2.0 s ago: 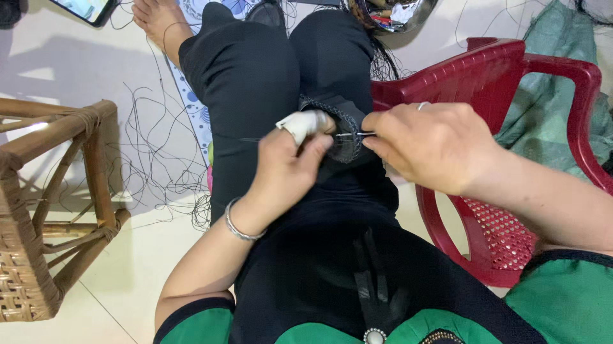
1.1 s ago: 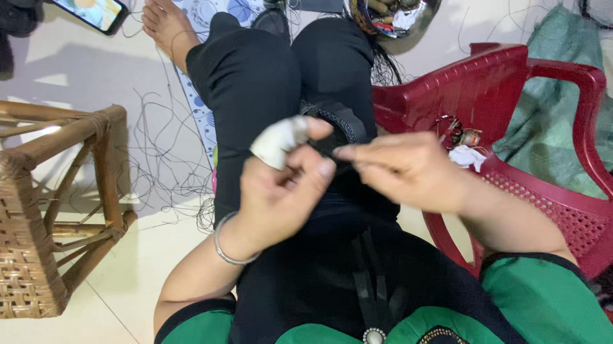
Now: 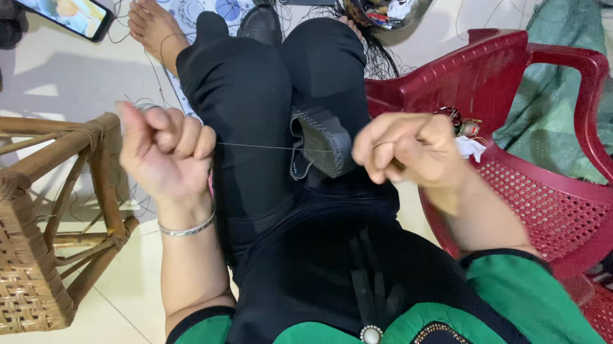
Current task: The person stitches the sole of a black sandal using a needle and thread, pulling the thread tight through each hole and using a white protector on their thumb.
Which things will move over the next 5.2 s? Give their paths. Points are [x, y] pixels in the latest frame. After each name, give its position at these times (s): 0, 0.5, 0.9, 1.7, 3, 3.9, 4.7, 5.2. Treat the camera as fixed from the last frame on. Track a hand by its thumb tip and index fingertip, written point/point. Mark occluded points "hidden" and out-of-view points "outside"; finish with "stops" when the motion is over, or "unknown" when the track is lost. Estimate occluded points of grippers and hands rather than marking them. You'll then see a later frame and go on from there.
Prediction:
black sandal: [322, 141] [323, 144] [325, 146] [305, 125] [315, 114] [319, 110] [321, 123] [321, 123]
wooden-handled stitching awl: [395, 161] hidden hidden hidden [378, 160] [381, 158] [378, 193] [387, 181]
black stitching thread: [273, 147] [258, 142] [250, 140] hidden [248, 176] [263, 184] [346, 199] [245, 178]
left hand: [120, 112]/[160, 137] [332, 164]/[330, 147] [103, 149]/[122, 160] [257, 184]/[248, 183] [364, 183]/[343, 119] [356, 174]/[357, 156] [332, 216]/[321, 181] [81, 183]/[68, 172]
right hand: [388, 145]/[377, 163] [330, 184]/[332, 186] [327, 160]/[329, 123] [341, 167]/[341, 144] [390, 165]/[382, 152] [408, 174]/[382, 151] [378, 202]/[361, 185] [555, 70]/[551, 76]

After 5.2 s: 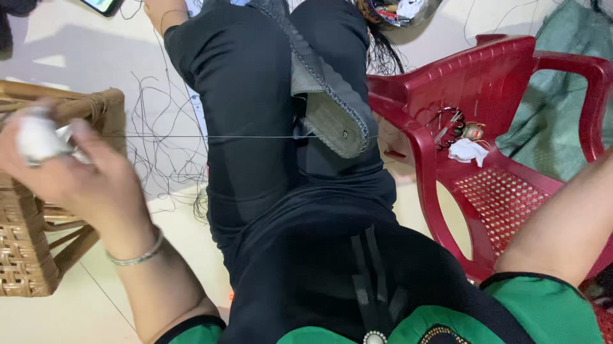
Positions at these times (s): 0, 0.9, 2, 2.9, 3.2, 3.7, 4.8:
wooden-handled stitching awl: [385, 153] [401, 140] [387, 130] [373, 129] [366, 134] [398, 128] [374, 152]
black stitching thread: [239, 137] [370, 143] [231, 140] [256, 151] [248, 162] [308, 132] [259, 144]
left hand: [69, 115]/[57, 102] [342, 135]/[302, 154] [349, 150]/[321, 91] [350, 181]/[343, 178] [343, 151]/[347, 122] [281, 132]/[287, 99] [356, 166]/[358, 130]
right hand: [562, 59]/[558, 63] [421, 96]/[404, 127] [411, 133]/[372, 119] [374, 137]/[374, 120] [373, 136]/[370, 124] [453, 139]/[403, 117] [368, 153]/[355, 149]

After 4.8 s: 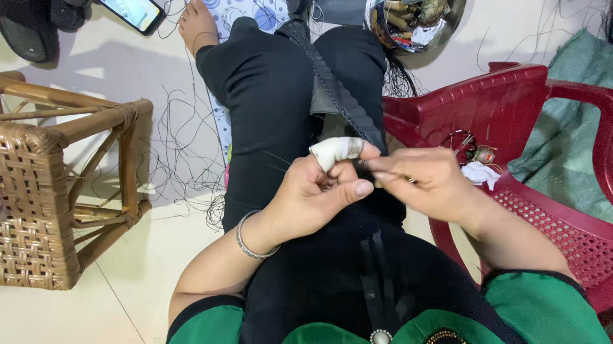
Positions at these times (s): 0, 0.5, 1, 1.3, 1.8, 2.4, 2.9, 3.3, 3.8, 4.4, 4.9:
wooden-handled stitching awl: [383, 172] [507, 113] outside [411, 152] [422, 127] [365, 103] [389, 135] [444, 116] [385, 169] [381, 163] [374, 162]
black stitching thread: [278, 161] [279, 160] [326, 170] [327, 142] [309, 130] [282, 151] [272, 170] [266, 167] [274, 167] [274, 167] [277, 173]
left hand: [366, 184]/[368, 151] [366, 185]/[372, 153] [316, 190]/[304, 200] [210, 135]/[256, 126] [250, 119]/[277, 116] [153, 157]/[128, 158] [336, 187]/[325, 187] [114, 166]/[110, 166] [363, 189]/[348, 121] [372, 181]/[355, 118] [355, 180]/[341, 174]
right hand: [378, 173]/[365, 169] [367, 168]/[362, 173] [591, 42]/[600, 21] [390, 154]/[378, 136] [413, 106]/[399, 137] [332, 120]/[338, 68] [371, 129]/[370, 103] [433, 111]/[441, 65] [407, 171]/[374, 162] [402, 166]/[377, 155] [378, 163]/[380, 154]

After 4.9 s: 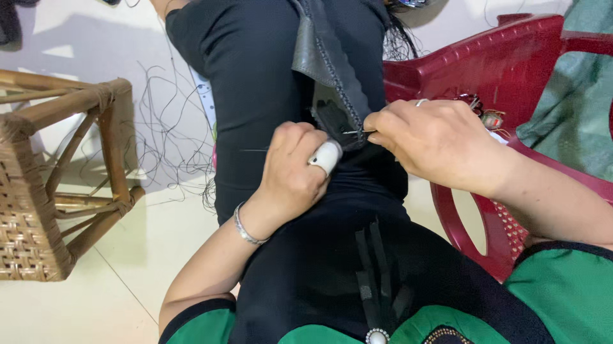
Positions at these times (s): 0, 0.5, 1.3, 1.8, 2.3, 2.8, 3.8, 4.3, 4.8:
wooden-handled stitching awl: [369, 133] [384, 128] [434, 127] [430, 138] [382, 148] [395, 141] [426, 124] [395, 124] [390, 124]
black stitching thread: [254, 150] [264, 153] [372, 136] [377, 143] [353, 152] [325, 147] [294, 129] [271, 134] [251, 134]
left hand: [348, 154]/[332, 148] [348, 146]/[356, 124] [345, 134]/[344, 96] [342, 138]/[323, 143] [344, 157]/[347, 144] [306, 171]/[294, 187] [247, 116]/[218, 98] [100, 119]/[93, 137] [371, 152]/[338, 82]
right hand: [374, 133]/[376, 123] [407, 141]/[382, 122] [409, 134]/[403, 142] [401, 132]/[396, 145] [364, 153]/[349, 144] outside [414, 89]/[401, 120] [412, 138]/[386, 113] [417, 128]/[377, 114]

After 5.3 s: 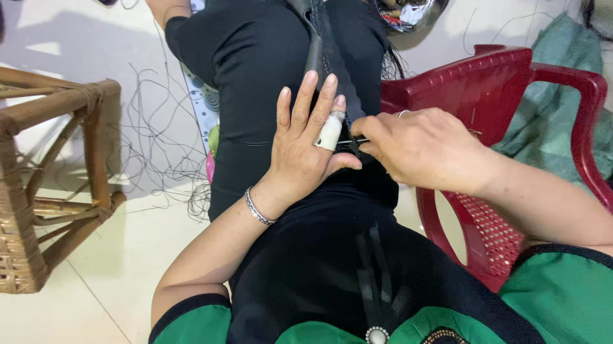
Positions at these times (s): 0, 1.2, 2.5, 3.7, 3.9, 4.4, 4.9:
black sandal: [330, 72] [329, 73] [329, 67] [329, 67] [329, 67] [316, 67] [323, 80]
wooden-handled stitching awl: [362, 140] [378, 141] [402, 118] [511, 217] [554, 221] outside [561, 190]
black stitching thread: [255, 144] [331, 143] [314, 135] [406, 166] [441, 175] [515, 210] [420, 178]
left hand: [362, 167]/[342, 100] [325, 146]/[323, 123] [286, 127]/[287, 117] [302, 129]/[302, 127] [298, 133]/[299, 122] [351, 150]/[348, 142] [324, 160]/[326, 158]
right hand: [369, 146]/[365, 127] [398, 151]/[368, 124] [408, 107]/[378, 96] [481, 215]/[472, 227] [556, 230]/[546, 232] outside [541, 171]/[541, 165]

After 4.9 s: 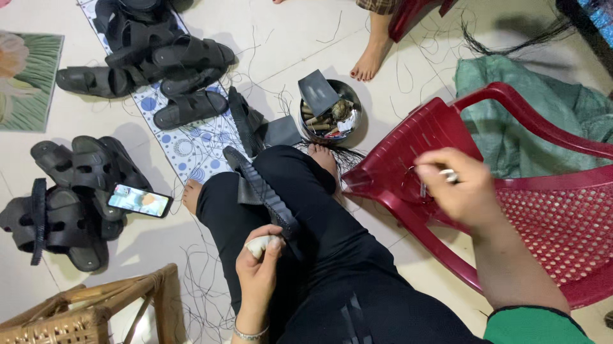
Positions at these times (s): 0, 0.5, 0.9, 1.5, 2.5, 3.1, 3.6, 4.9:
wooden-handled stitching awl: [446, 176] [374, 199] [325, 215] [339, 194] [341, 198] [339, 199] [341, 196] [329, 187]
black stitching thread: [350, 220] [322, 227] [302, 232] [311, 193] [315, 203] [308, 206] [319, 203] hidden
left hand: [275, 239]/[280, 238] [289, 291]/[291, 287] [298, 256]/[286, 272] [302, 267]/[296, 270] [284, 231]/[278, 220] [273, 257]/[272, 263] [295, 236]/[284, 247] [308, 247]/[283, 264]
right hand: [422, 172]/[420, 169] [287, 245]/[281, 240] [308, 195]/[322, 217] [329, 173]/[343, 197] [330, 176]/[343, 199] [328, 177]/[341, 202] [335, 170]/[349, 198] [330, 191]/[317, 172]

